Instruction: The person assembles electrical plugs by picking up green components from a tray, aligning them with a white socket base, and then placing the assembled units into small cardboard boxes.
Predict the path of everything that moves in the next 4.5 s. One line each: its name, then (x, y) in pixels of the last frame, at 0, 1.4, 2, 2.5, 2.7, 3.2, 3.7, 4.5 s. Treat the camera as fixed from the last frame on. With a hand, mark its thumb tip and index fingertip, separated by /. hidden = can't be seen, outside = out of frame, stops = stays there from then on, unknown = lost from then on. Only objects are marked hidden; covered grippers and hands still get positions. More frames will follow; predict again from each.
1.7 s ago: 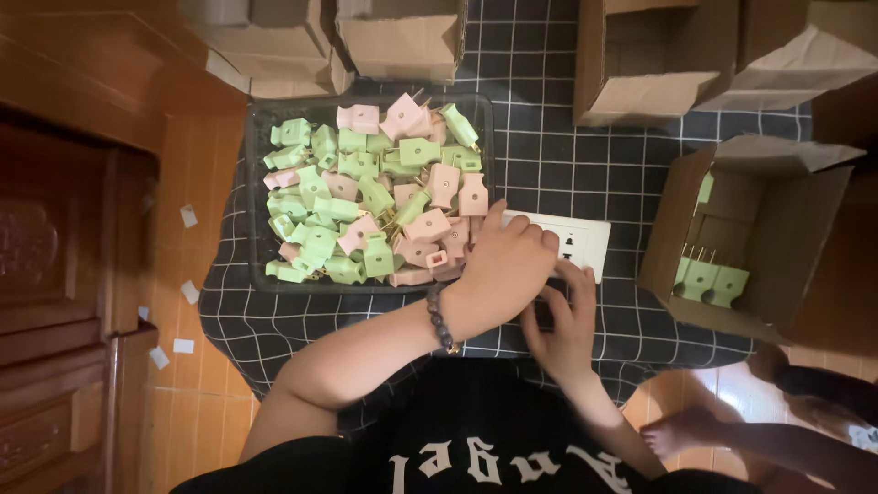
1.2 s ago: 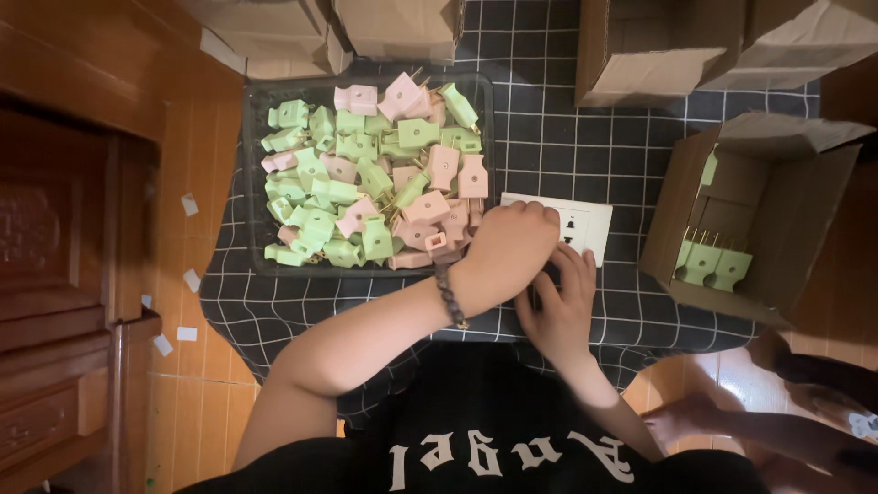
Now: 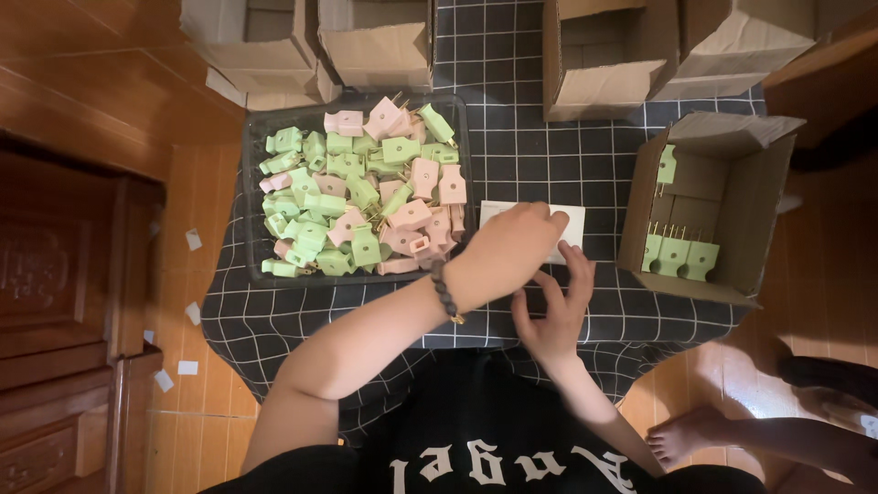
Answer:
green electrical plug: hidden (519, 256) (508, 306) (529, 315) (695, 221) (702, 162) (692, 165) (672, 173)
left hand: (545, 238)/(551, 234) (540, 274)/(529, 234) (517, 323)/(518, 278) (528, 356)/(535, 276) (524, 356)/(529, 274) (511, 344)/(520, 288) (502, 343)/(512, 301) (335, 184)/(372, 174)
right hand: (521, 285)/(531, 275) (522, 282)/(540, 267) (501, 337)/(519, 286) (540, 342)/(543, 293) (681, 263)/(718, 220) (709, 187)/(716, 200) (696, 187)/(705, 202) (642, 213)/(667, 187)

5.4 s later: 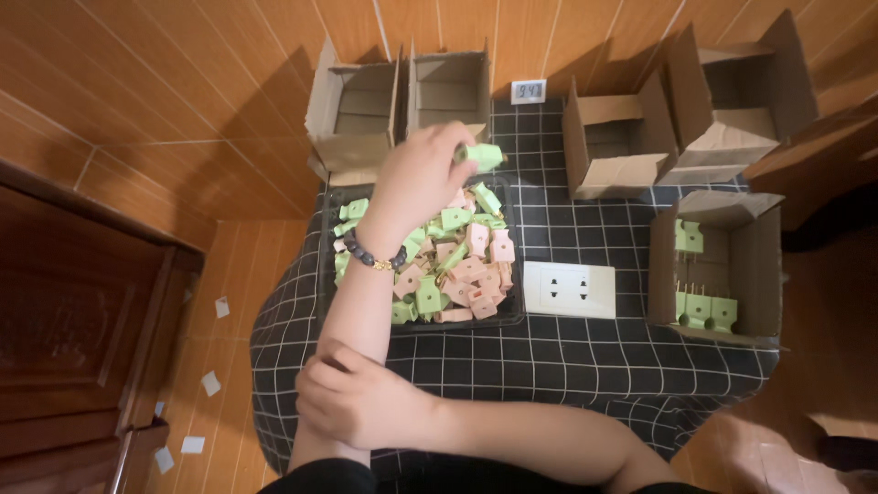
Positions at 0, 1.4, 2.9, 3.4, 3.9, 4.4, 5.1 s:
green electrical plug: (481, 158) (587, 193) (590, 196) (579, 207) (602, 221) (600, 208) (579, 208)
left hand: (476, 163)/(470, 153) (567, 214)/(576, 164) (569, 223)/(560, 178) (559, 211)/(572, 165) (574, 231)/(600, 190) (587, 210)/(601, 173) (547, 201)/(556, 170)
right hand: (304, 399)/(315, 389) (599, 226)/(625, 181) (626, 216)/(610, 177) (579, 241)/(591, 190) (572, 253)/(627, 202) (568, 209)/(620, 200) (590, 243)/(613, 186)

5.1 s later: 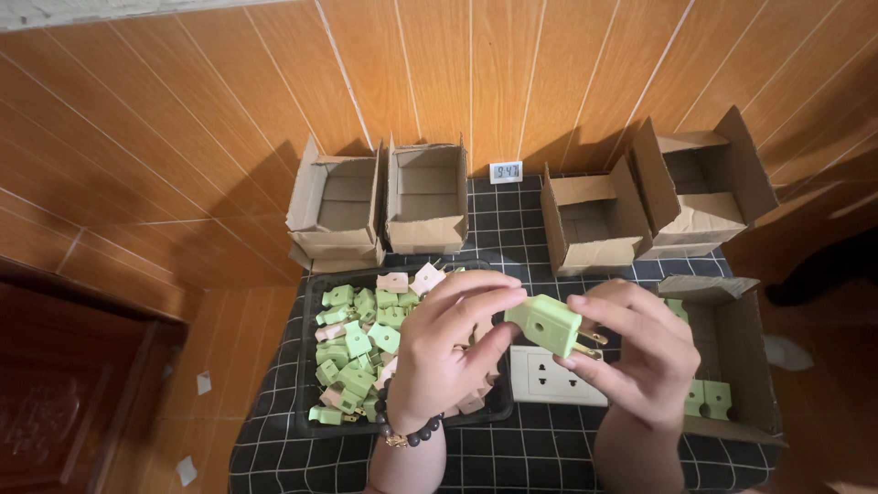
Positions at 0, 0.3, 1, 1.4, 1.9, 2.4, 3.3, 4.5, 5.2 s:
green electrical plug: (545, 324) (549, 338) (548, 324) (544, 317) (536, 315) (555, 316) (544, 315) (546, 315) (554, 307)
left hand: (513, 318)/(517, 291) (543, 326)/(548, 298) (526, 352)/(511, 304) (517, 324)/(510, 284) (527, 339)/(522, 307) (530, 336)/(524, 293) (535, 325)/(543, 284) (529, 345)/(516, 282) (536, 334)/(513, 263)
right hand: (560, 356)/(576, 300) (549, 371)/(563, 323) (569, 345)/(567, 292) (561, 348)/(576, 297) (542, 324)/(540, 280) (565, 338)/(574, 285) (553, 323)/(546, 271) (561, 333)/(563, 295) (569, 328)/(579, 288)

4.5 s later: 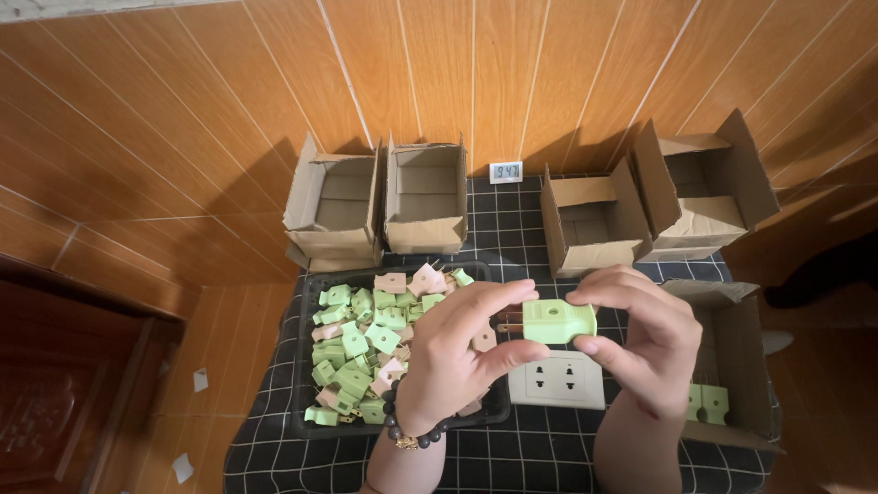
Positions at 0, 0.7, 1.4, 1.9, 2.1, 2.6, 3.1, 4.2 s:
left hand: (539, 353)/(527, 287) (546, 341)/(524, 269) (537, 331)/(529, 287) (550, 355)/(545, 305) (535, 337)/(553, 320) (539, 324)/(524, 289) (540, 335)/(539, 303) (546, 325)/(556, 286)
right hand: (572, 340)/(574, 300) (580, 335)/(590, 294) (573, 326)/(589, 291) (559, 327)/(533, 287) (566, 322)/(552, 291) (555, 325)/(561, 297) (544, 320)/(557, 304) (542, 354)/(563, 321)

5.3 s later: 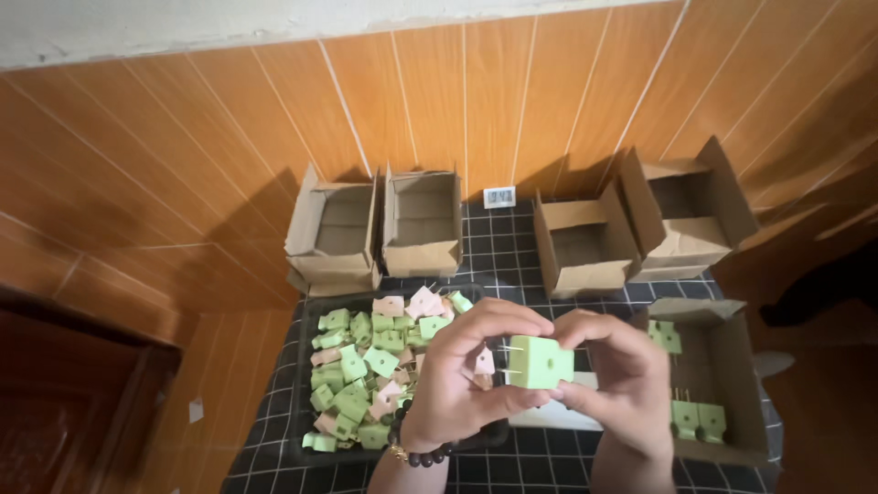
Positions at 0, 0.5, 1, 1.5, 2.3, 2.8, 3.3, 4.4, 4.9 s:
green electrical plug: (539, 362) (545, 423) (559, 390) (577, 399) (573, 395) (544, 384) (547, 384) hidden (548, 421)
left hand: (548, 395)/(539, 334) (563, 472)/(563, 389) (568, 408)/(560, 379) (588, 413)/(566, 389) (588, 413)/(569, 386) (536, 392)/(550, 370) (548, 415)/(554, 402) (539, 387)/(537, 380) (557, 441)/(558, 406)
right hand: (548, 390)/(559, 351) (558, 438)/(568, 413) (551, 421)/(585, 359) (551, 427)/(581, 361) (554, 421)/(583, 362) (548, 422)/(584, 361) (548, 420)/(585, 359) (549, 416)/(576, 358) (554, 423)/(580, 368)

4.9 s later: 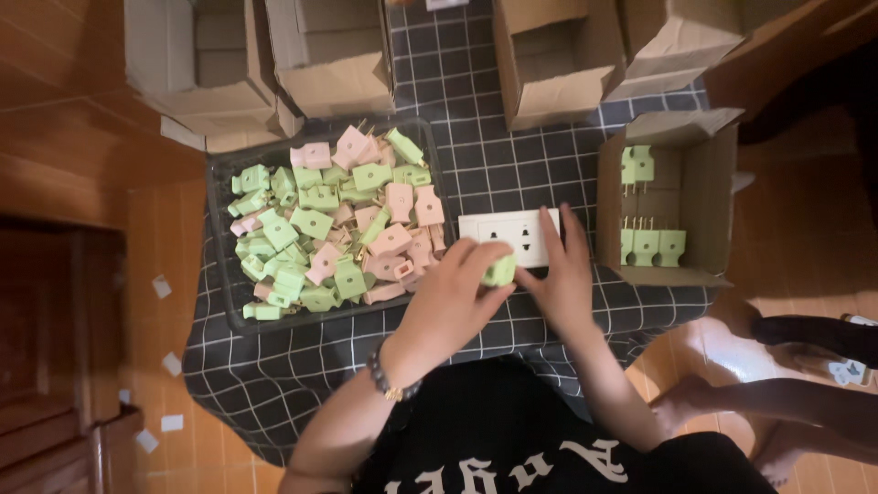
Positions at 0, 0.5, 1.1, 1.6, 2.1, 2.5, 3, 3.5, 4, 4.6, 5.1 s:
green electrical plug: (499, 270) (518, 316) (658, 148) (658, 155) hidden hidden hidden hidden hidden hidden hidden
green electrical plug: hidden hidden hidden hidden hidden hidden (402, 224) (503, 202) (483, 192) (479, 194) (475, 188)
left hand: (509, 288)/(511, 254) (507, 339)/(515, 286) (467, 348)/(466, 300) (438, 349)/(438, 309) (270, 241)/(271, 211) (307, 230)/(305, 211) (380, 262)/(365, 224) (474, 246)/(455, 189) (455, 181)/(465, 141) (452, 231)/(429, 172) (449, 218)/(426, 158)
right hand: (511, 267)/(540, 209) (516, 333)/(512, 301) (669, 162)/(690, 186) (662, 165)/(658, 177) (618, 192)/(638, 168) (536, 200)/(537, 155) (511, 265)/(508, 128) (541, 224)/(536, 161) (493, 228)/(494, 189) (515, 225)/(521, 149) (512, 221)/(519, 147)

